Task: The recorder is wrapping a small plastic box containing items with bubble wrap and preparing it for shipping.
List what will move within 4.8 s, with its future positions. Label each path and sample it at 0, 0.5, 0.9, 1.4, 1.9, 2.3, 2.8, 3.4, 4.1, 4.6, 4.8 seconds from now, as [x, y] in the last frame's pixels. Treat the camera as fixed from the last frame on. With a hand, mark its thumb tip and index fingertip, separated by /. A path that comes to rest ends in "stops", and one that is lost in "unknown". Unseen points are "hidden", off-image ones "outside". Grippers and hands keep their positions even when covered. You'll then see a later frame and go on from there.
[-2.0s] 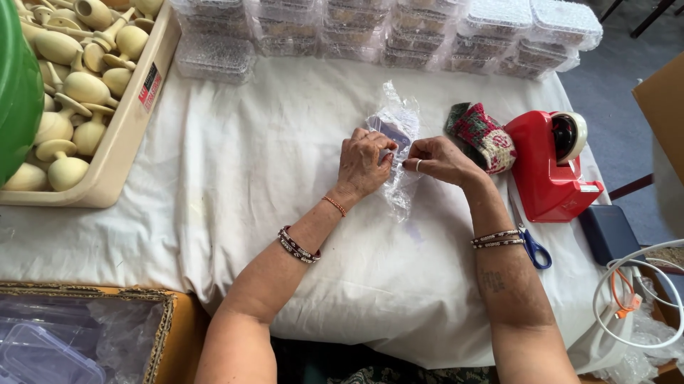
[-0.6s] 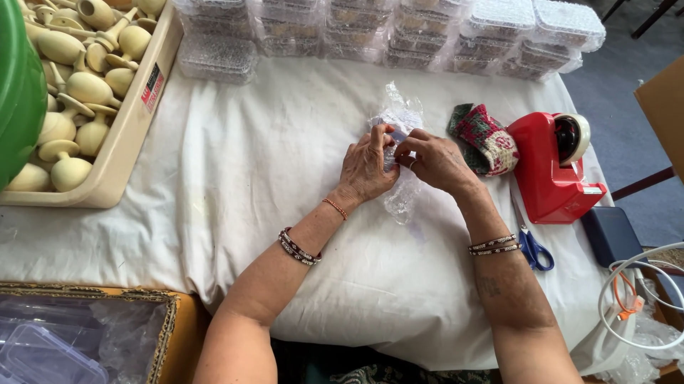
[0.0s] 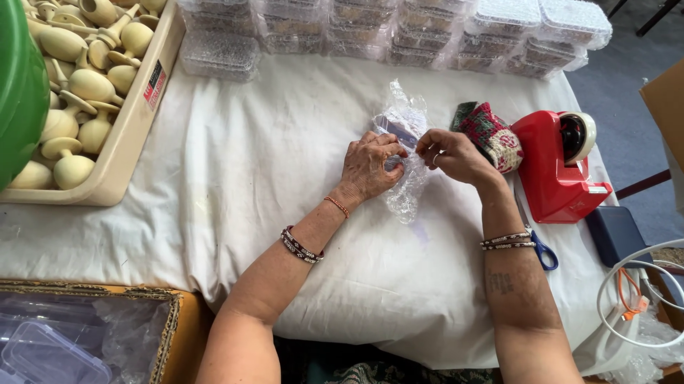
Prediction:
left hand: [399, 167]/[402, 156] [410, 157]/[400, 152] [404, 147]/[399, 149] [410, 160]/[406, 157] [412, 179]/[410, 161] [414, 191]/[410, 160] [418, 205]/[414, 164] [419, 211]/[419, 167] stops
right hand: [434, 159]/[419, 152] [415, 159]/[420, 154] [415, 159]/[417, 156] [412, 157]/[414, 154] [414, 155]/[418, 150] [418, 157]/[420, 152] [419, 156]/[419, 153] [461, 169]/[459, 163] [584, 171]/[584, 175] [600, 199]/[594, 211] [594, 196]/[588, 212]

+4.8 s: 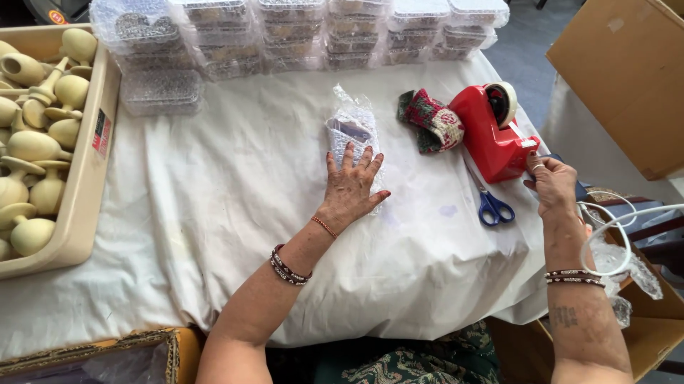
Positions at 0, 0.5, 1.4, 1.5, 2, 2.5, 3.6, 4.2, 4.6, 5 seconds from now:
strip of clear tape: [531, 151] [536, 163] [365, 145] [365, 145] [366, 149] [367, 150] [381, 154] hidden hidden hidden
left hand: [390, 195]/[381, 156] [391, 196]/[383, 156] [389, 194]/[380, 154] [389, 194]/[379, 154] [390, 195]/[380, 156] [388, 195]/[379, 157] [387, 196]/[379, 156] [388, 192]/[378, 158] [390, 170]/[380, 149] [342, 145]/[332, 129]
right hand: [531, 152]/[529, 166] [539, 163]/[535, 173] [366, 147]/[372, 152] [366, 146]/[372, 152] [366, 149]/[381, 153] [368, 150]/[383, 153] [386, 156]/[384, 160] [386, 156]/[383, 152] [390, 130]/[389, 129] [381, 139]/[386, 136]

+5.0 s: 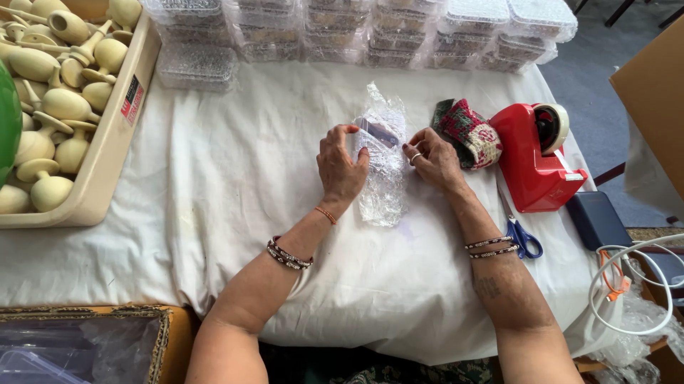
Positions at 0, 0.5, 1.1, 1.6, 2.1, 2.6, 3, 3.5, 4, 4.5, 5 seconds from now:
small plastic box in bubble wrap: [381, 149] [378, 129] [376, 128] [377, 127] [378, 128] stops
left hand: [364, 147]/[355, 129] [377, 153]/[364, 125] [387, 184]/[381, 184] [378, 157]/[377, 153] [372, 170]/[378, 169] [377, 198]/[381, 194] [362, 171]/[372, 165] [374, 168]/[377, 163] [374, 176]/[378, 165] [373, 178]/[378, 167] [372, 171]/[377, 166]
right hand: [406, 147]/[412, 144] [401, 147]/[405, 144] [405, 142]/[409, 166] [402, 167]/[404, 169] [399, 183]/[398, 181] [395, 164]/[399, 170] [400, 173]/[411, 178] [380, 203]/[374, 184] [383, 193]/[380, 189] [396, 191]/[389, 190] [377, 195]/[375, 189]

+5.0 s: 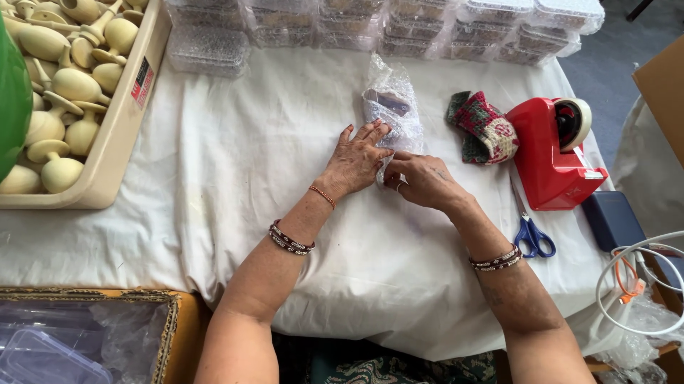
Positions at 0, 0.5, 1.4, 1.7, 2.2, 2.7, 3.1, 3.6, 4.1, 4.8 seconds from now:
small plastic box in bubble wrap: [393, 119] [392, 120] [392, 122] [390, 119] [379, 137] stops
blue-handled scissors: [528, 227] [528, 227] [528, 227] [538, 245] [559, 258] [558, 257] [546, 261] [486, 263] [419, 234] [388, 217]
left hand: [382, 161]/[388, 156] [384, 164]/[390, 158] [414, 183]/[404, 156] [398, 178]/[397, 175] [328, 179]/[333, 177] [359, 187]/[343, 195] [354, 190]/[323, 156] [352, 185]/[341, 192] [364, 205]/[348, 195] [352, 196]/[349, 197]
right hand: [388, 185]/[386, 179] [400, 192]/[394, 192] [465, 205]/[467, 199] [515, 240]/[526, 233] [535, 257]/[553, 236] [554, 263]/[560, 245] [550, 269]/[554, 253] [496, 262]/[466, 230] [426, 226]/[415, 226] [395, 210]/[388, 222]

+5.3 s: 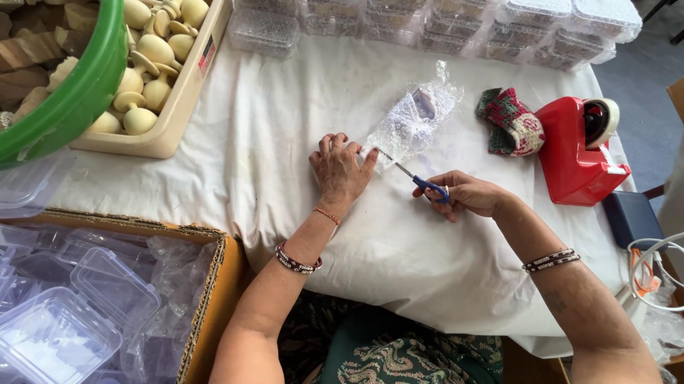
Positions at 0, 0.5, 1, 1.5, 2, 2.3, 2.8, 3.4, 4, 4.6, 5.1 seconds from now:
small plastic box in bubble wrap: [414, 117] [415, 119] [415, 119] [414, 120] [415, 120] [415, 120] [415, 120] [426, 116] [426, 113] [428, 109] [428, 105]
blue-handled scissors: [421, 183] [420, 183] [413, 175] [402, 173] [441, 197] [505, 193] [527, 192] stops
small bubble wrap scrap: hidden hidden hidden [370, 155] [320, 121] stops
left hand: [375, 153]/[359, 154] [381, 152]/[359, 146] [374, 162]/[360, 133] [374, 165]/[356, 128] [337, 133]/[299, 114] [353, 139]/[343, 125] [401, 123]/[382, 95] [389, 137]/[408, 129] [408, 158]/[409, 154] [412, 154]/[420, 137] [425, 133]/[419, 129]
right hand: [427, 193]/[417, 197] [426, 192]/[413, 195] [419, 179]/[407, 192] [409, 175]/[401, 188] [455, 212]/[441, 195] [514, 211]/[513, 185] [541, 207]/[536, 185] [452, 153]/[421, 135] [424, 176]/[422, 152] [439, 153]/[429, 145] [437, 137]/[438, 132]

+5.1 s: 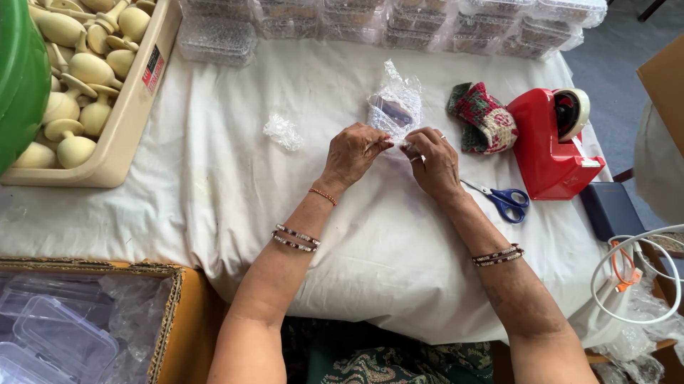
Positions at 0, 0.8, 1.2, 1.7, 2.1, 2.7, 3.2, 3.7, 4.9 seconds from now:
small plastic box in bubble wrap: [394, 115] [396, 118] [398, 120] [392, 128] stops
left hand: [393, 144]/[387, 140] [394, 139]/[377, 108] [399, 137]/[375, 104] [403, 147]/[371, 104] [401, 149]/[372, 110] [389, 147]/[375, 116] [402, 146]/[374, 120] [400, 147]/[375, 120] [402, 146]/[373, 115]
right hand: [407, 147]/[407, 142] [401, 145]/[407, 140] [405, 142]/[424, 118] [408, 149]/[415, 125] [407, 144]/[416, 126] [403, 141]/[415, 125] [402, 142]/[414, 126] [411, 139]/[413, 128] [431, 134]/[435, 123]

